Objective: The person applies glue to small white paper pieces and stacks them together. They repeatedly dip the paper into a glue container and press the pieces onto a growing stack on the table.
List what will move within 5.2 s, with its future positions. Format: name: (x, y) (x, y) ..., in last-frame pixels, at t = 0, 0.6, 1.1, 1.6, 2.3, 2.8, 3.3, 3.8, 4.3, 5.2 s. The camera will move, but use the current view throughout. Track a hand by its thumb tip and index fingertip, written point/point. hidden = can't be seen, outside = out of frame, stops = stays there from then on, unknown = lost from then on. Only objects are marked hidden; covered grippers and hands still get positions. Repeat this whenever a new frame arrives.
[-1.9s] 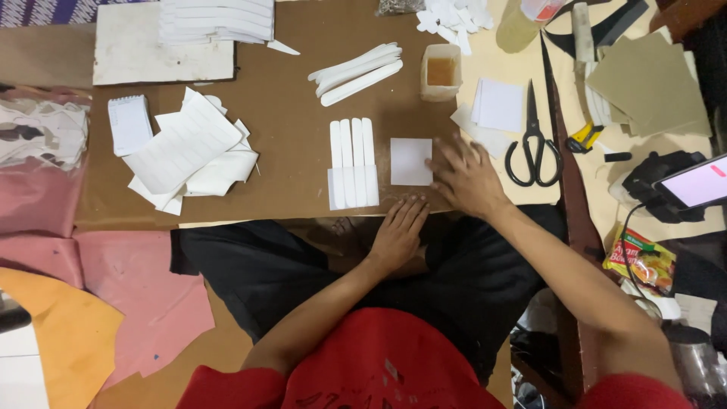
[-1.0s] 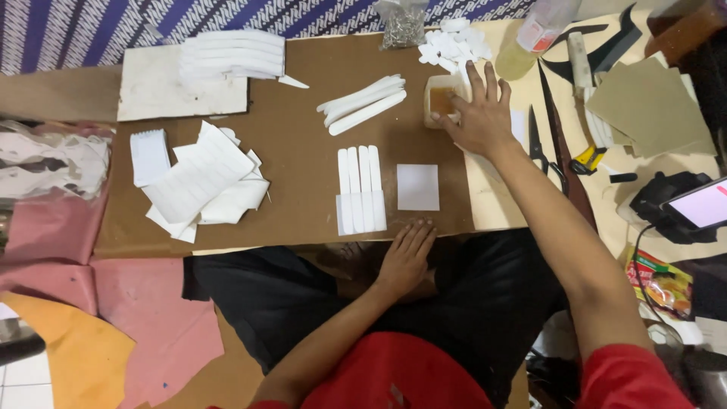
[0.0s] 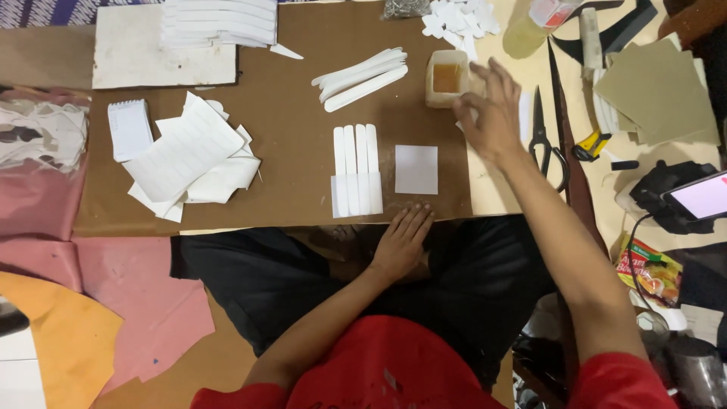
white paper square: (416, 169) (416, 169) (416, 169) (416, 169) (416, 169) (416, 169) (416, 169) (416, 169) (417, 159) (365, 162)
left hand: (418, 237)/(431, 210) (416, 233)/(434, 211) (416, 234)/(431, 213) (416, 236)/(429, 218) (416, 238)/(429, 220) (416, 238)/(429, 220) (414, 254)/(422, 255) (412, 248)/(420, 249) (385, 214)/(382, 195) (345, 164)/(338, 161)
right hand: (456, 104)/(458, 111) (426, 163)/(414, 155) (426, 201)/(411, 188) (422, 190)/(419, 173) (422, 210)/(424, 190) (416, 169)/(416, 150) (422, 202)/(428, 190) (427, 190)/(421, 183) (433, 168)/(436, 168) (387, 167)/(412, 147)

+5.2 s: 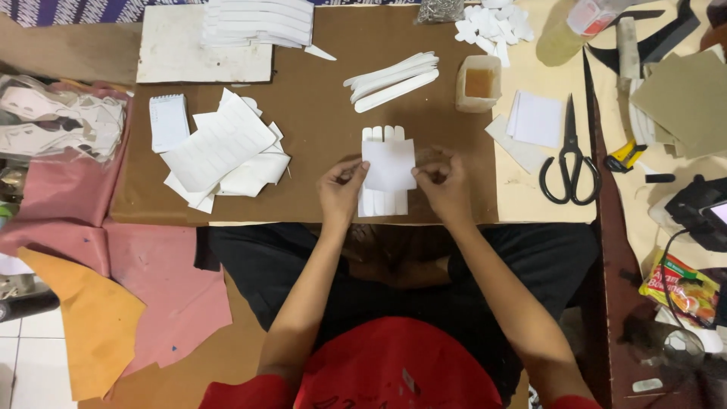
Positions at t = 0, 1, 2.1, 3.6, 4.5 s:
white paper square: (390, 165) (381, 154) (381, 152) (381, 157) (396, 154)
panel of four white strips on paper: (384, 173) (384, 173) (384, 173) (381, 182) (399, 178)
left hand: (370, 166)/(362, 163) (358, 153)/(348, 150) (360, 150)/(360, 132) (345, 138)/(351, 129) (375, 154)/(372, 135)
right hand: (411, 171)/(438, 153) (406, 156)/(425, 141) (403, 157)/(423, 137) (396, 203)/(426, 183) (425, 169)/(438, 146)

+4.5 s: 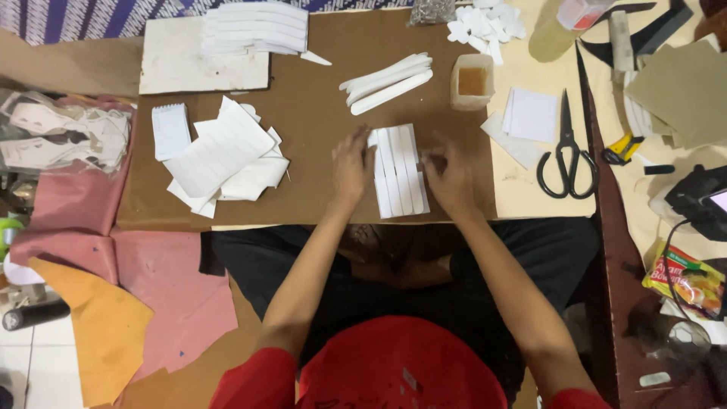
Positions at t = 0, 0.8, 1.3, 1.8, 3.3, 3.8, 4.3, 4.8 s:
white paper square: (395, 148) (391, 148) (393, 148) (393, 148) (419, 136) (433, 141) (375, 153) (318, 100)
panel of four white strips on paper: (399, 170) (397, 173) (398, 173) (398, 173) (411, 162) (405, 159) (347, 154) (291, 98)
left hand: (375, 148)/(372, 131) (401, 160)/(399, 141) (399, 161)/(397, 136) (401, 155)/(395, 132) (392, 154)/(390, 152) (333, 175)/(356, 167) (357, 158)/(352, 138) (312, 109)/(315, 101)
right hand: (425, 161)/(436, 138) (405, 140)/(422, 109) (402, 139)/(420, 107) (398, 145)/(404, 112) (417, 156)/(447, 131) (424, 140)/(436, 133) (373, 165)/(397, 149) (404, 208)/(422, 197)

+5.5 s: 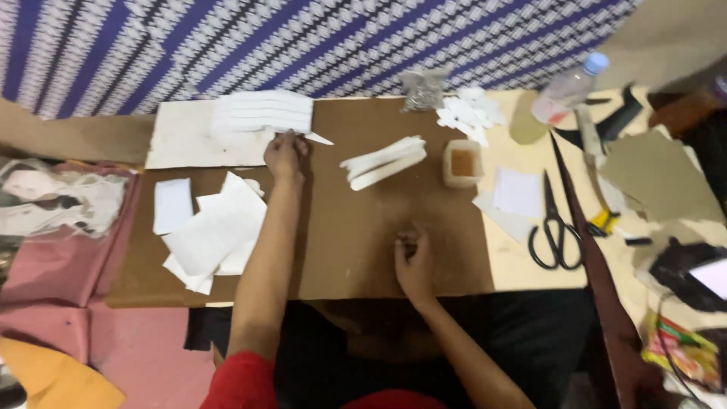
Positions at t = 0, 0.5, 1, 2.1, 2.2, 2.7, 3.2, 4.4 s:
white paper square: hidden hidden (509, 154) (430, 216) (429, 214) (434, 205) (412, 207) (408, 206)
white paper square: (518, 192) (518, 192) (528, 159) (501, 312) (510, 324) (543, 320) (458, 254) (462, 238)
left hand: (289, 130)/(289, 134) (371, 194)/(382, 219) (363, 202)/(382, 215) (424, 226)/(416, 204) (428, 229)/(420, 207) (408, 223)/(410, 221) (410, 224)/(408, 222) (416, 226)/(414, 226)
right hand: (400, 243)/(411, 227) (444, 205)/(453, 197) (489, 167)/(549, 139) (416, 244)/(461, 202) (426, 241)/(463, 202) (437, 238)/(458, 205) (435, 233)/(449, 202) (421, 226)/(436, 209)

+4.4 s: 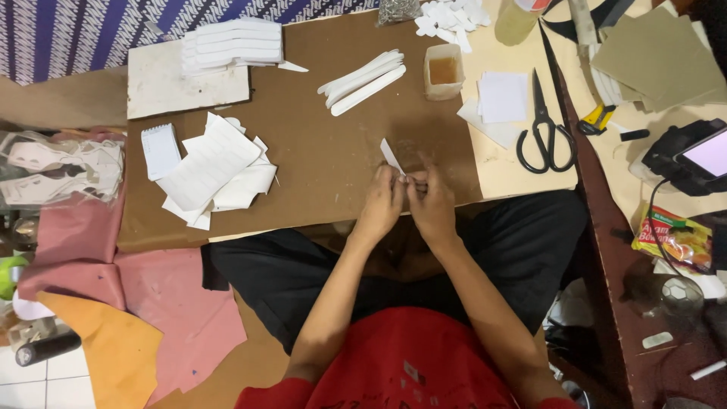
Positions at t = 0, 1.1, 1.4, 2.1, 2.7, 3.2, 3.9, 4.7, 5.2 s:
white paper square: (392, 158) (401, 169) (404, 174) (412, 167) (405, 177) (380, 157) (367, 155) (396, 161) (394, 165)
white paper square: (393, 158) (405, 170) (408, 175) (415, 167) (408, 177) (430, 158) (505, 128) (493, 130) (493, 130)
left hand: (402, 178)/(401, 179) (398, 175)/(400, 189) (398, 158)/(394, 178) (415, 171)/(417, 165) (401, 168)/(405, 168) (360, 140)/(364, 150) (369, 164)/(362, 149) (383, 166)/(379, 167) (381, 167)/(373, 166)
right hand: (406, 178)/(421, 159) (385, 182)/(405, 152) (407, 153)/(416, 146) (406, 160)/(433, 118) (392, 164)/(416, 130) (458, 137)/(470, 120) (499, 142)/(546, 99) (410, 168)/(430, 151) (411, 169)/(428, 142)

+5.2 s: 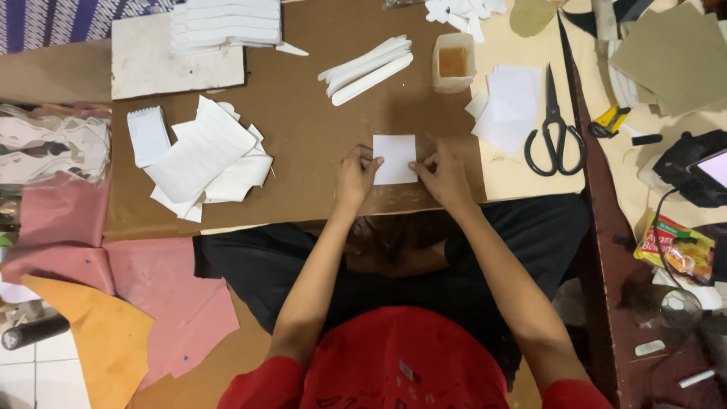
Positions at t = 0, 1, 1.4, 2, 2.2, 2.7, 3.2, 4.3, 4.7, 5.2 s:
left hand: (381, 161)/(373, 159) (399, 194)/(393, 145) (395, 194)/(386, 148) (397, 188)/(390, 148) (397, 188)/(390, 148) (398, 188)/(390, 149) (399, 188)/(390, 149) (401, 188)/(390, 147) (398, 187)/(389, 147) (390, 173)/(390, 147)
right hand: (412, 164)/(431, 136) (437, 64)/(453, 67) (468, 74)/(469, 73) (413, 152)/(405, 144) (410, 162)/(401, 148) (416, 163)/(410, 146) (412, 164)/(413, 148) (420, 182)/(403, 170) (417, 200)/(401, 182) (419, 203)/(401, 183)

